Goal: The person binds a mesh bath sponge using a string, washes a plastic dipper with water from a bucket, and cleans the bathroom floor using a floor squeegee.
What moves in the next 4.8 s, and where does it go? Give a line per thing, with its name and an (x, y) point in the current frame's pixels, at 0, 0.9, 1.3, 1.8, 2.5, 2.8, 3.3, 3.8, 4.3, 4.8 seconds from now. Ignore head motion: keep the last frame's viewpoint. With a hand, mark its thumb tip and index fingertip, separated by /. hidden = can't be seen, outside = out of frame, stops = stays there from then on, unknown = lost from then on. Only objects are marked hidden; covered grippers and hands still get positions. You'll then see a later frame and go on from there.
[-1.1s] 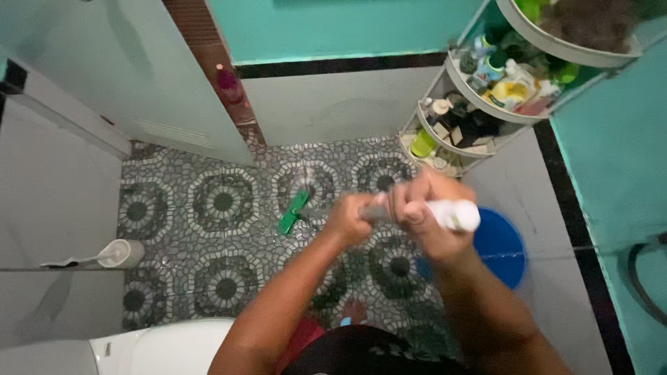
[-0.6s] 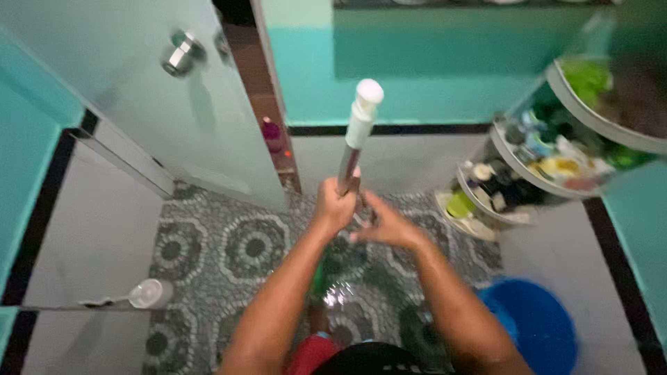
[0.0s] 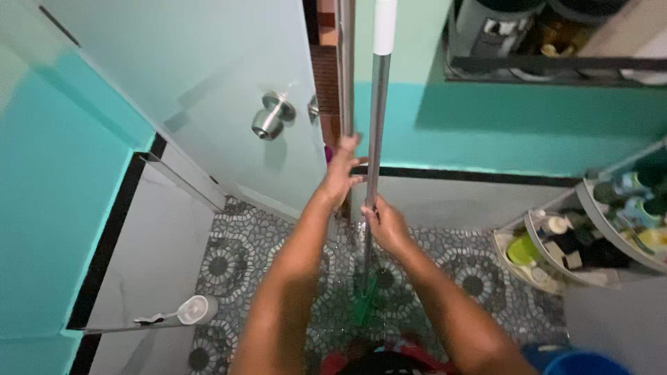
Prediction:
long-handled green floor squeegee: (371, 193) (359, 154) (354, 150) (321, 161) (209, 187) (172, 169) (133, 142) (129, 129) (117, 126) (149, 133)
white door with metal knob: (224, 99) (248, 101) (238, 123) (146, 191) (1, 371) stops
left hand: (348, 139)/(356, 133) (342, 109)/(326, 112) (326, 143)/(306, 137) (325, 181)/(305, 173) (220, 191)/(210, 195) (168, 165)/(150, 157) (123, 133)/(125, 139) (145, 137)/(130, 131) (157, 138)/(140, 136) (121, 201)/(94, 196)
right hand: (363, 209)/(368, 199) (355, 168)/(354, 166) (351, 170)/(349, 169) (324, 179)/(323, 173) (222, 203)/(221, 195) (181, 171)/(181, 164) (145, 128)/(149, 123) (120, 122)/(122, 118) (101, 120)/(100, 115) (127, 195)/(122, 183)

